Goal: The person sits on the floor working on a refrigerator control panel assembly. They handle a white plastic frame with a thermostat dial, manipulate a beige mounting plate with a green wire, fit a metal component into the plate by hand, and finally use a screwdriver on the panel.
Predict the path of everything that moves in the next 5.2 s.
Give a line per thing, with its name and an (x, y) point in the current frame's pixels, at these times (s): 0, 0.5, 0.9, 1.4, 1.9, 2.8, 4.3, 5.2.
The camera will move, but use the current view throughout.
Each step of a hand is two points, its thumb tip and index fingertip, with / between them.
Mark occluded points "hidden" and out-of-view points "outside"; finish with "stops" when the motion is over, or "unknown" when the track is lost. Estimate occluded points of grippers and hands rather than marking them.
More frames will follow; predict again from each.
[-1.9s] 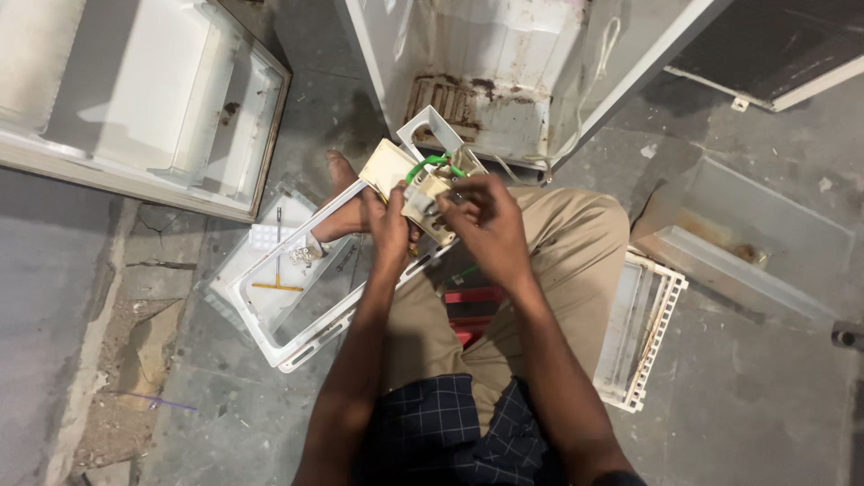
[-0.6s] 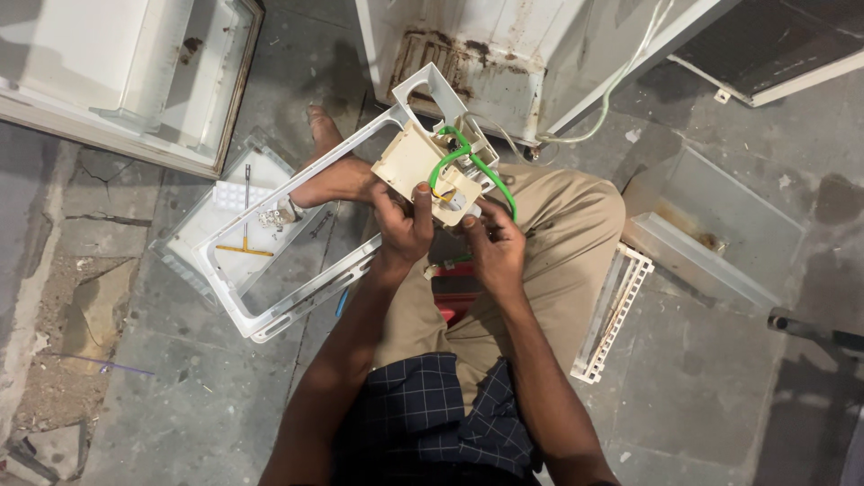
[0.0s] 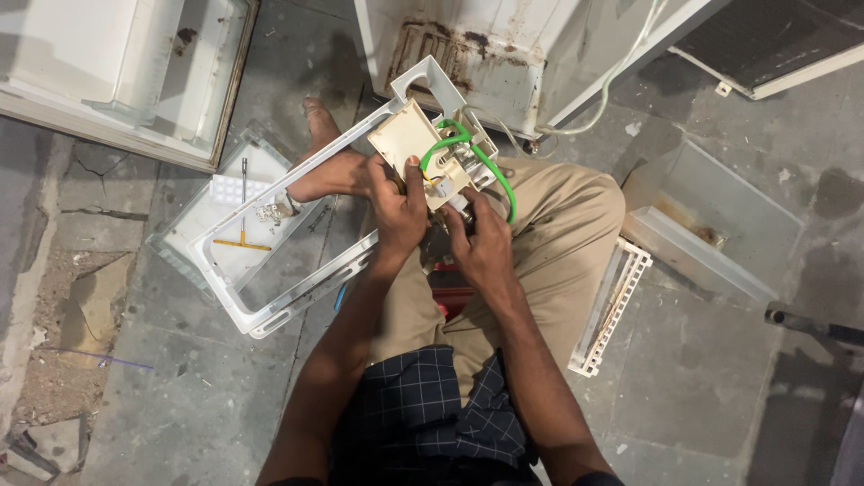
beige plastic control housing with green wire: (424, 155) (429, 153) (434, 150) (435, 153) (441, 151) (448, 138) (446, 140) (419, 132)
small bulb with metal base: (467, 215) (471, 216) (470, 216) (478, 216) (476, 215) (485, 205) (479, 204) (432, 151)
small yellow screwdriver: (427, 220) (438, 219) (437, 222) (445, 223) (442, 222) (449, 215) (418, 166) (413, 181)
left hand: (416, 165)/(399, 151) (419, 158)/(409, 148) (421, 158)/(410, 148) (427, 159)/(415, 150) (426, 156)/(417, 147) (464, 186)/(422, 131) (442, 151)/(438, 142) (376, 113)/(413, 134)
right hand: (447, 208)/(461, 188) (447, 210)/(463, 191) (446, 206)/(465, 205) (454, 212)/(464, 201) (448, 204)/(468, 201) (463, 189)/(476, 184) (456, 196)/(474, 176) (448, 179)/(450, 153)

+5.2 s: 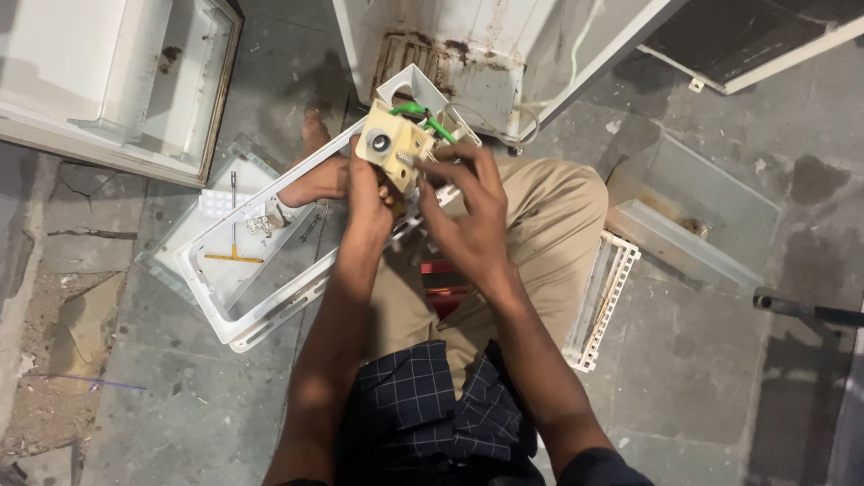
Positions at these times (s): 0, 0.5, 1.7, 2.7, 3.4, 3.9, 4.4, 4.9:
small bulb with metal base: (409, 161) (399, 155) (426, 160) (424, 162) stops
small yellow screwdriver: (396, 192) (394, 199) (397, 203) (379, 206) stops
left hand: (354, 124)/(393, 143) (356, 144)/(393, 134) (373, 131)/(397, 143) (375, 136)/(382, 159) stops
right hand: (427, 188)/(428, 162) (414, 178)/(421, 156) (426, 175)/(435, 153) (418, 172)/(438, 150) (420, 175)/(446, 145) (419, 172)/(443, 148) (419, 174)/(440, 151) (419, 175)/(440, 156)

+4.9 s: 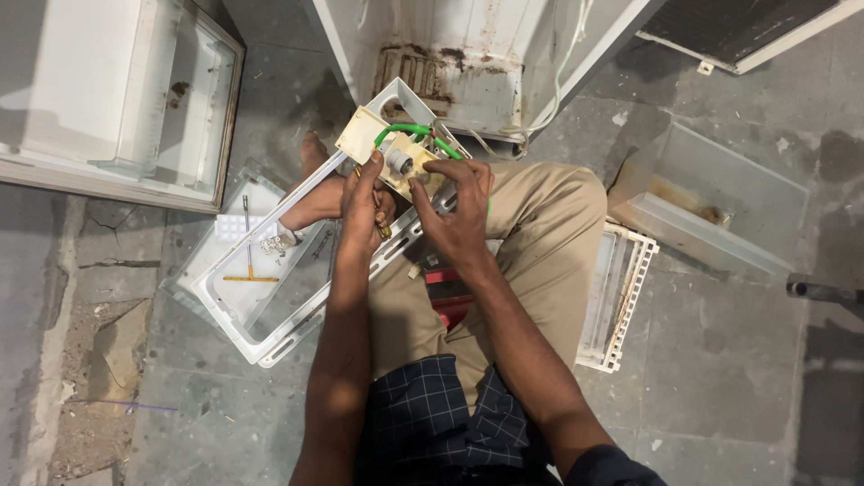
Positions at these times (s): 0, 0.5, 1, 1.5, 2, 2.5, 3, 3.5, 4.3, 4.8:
small bulb with metal base: (420, 175) (420, 176) (419, 174) (420, 177) (422, 176) (430, 180) (425, 192) stops
right hand: (413, 184)/(431, 163) (416, 189)/(420, 169) (415, 191)/(413, 174) (417, 188)/(418, 166) (415, 187)/(420, 162) (440, 179)/(430, 153) (438, 182)/(414, 168) stops

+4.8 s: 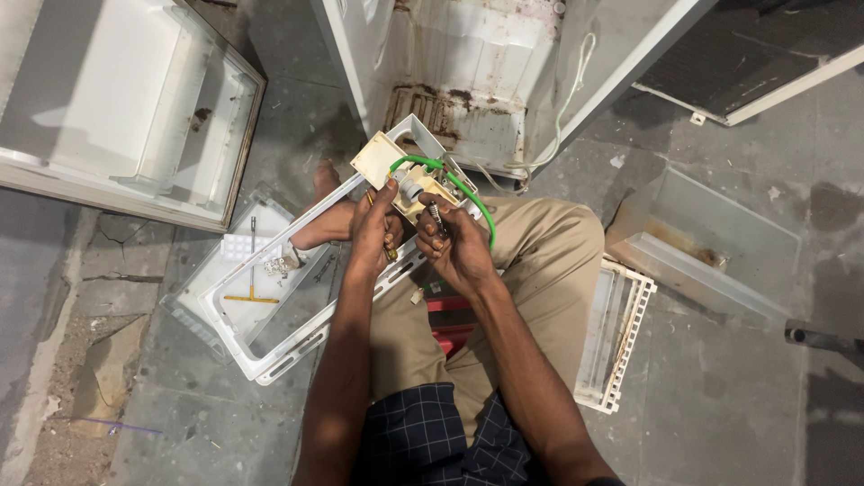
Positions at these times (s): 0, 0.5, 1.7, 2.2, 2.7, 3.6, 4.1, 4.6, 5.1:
right hand: (445, 210)/(421, 199) (445, 213)/(421, 201) (445, 215)/(424, 205) (447, 216)/(422, 202) (462, 224)/(438, 196) (424, 224)/(430, 203) (424, 221)/(430, 201) (420, 222)/(442, 189) (423, 213)/(444, 190)

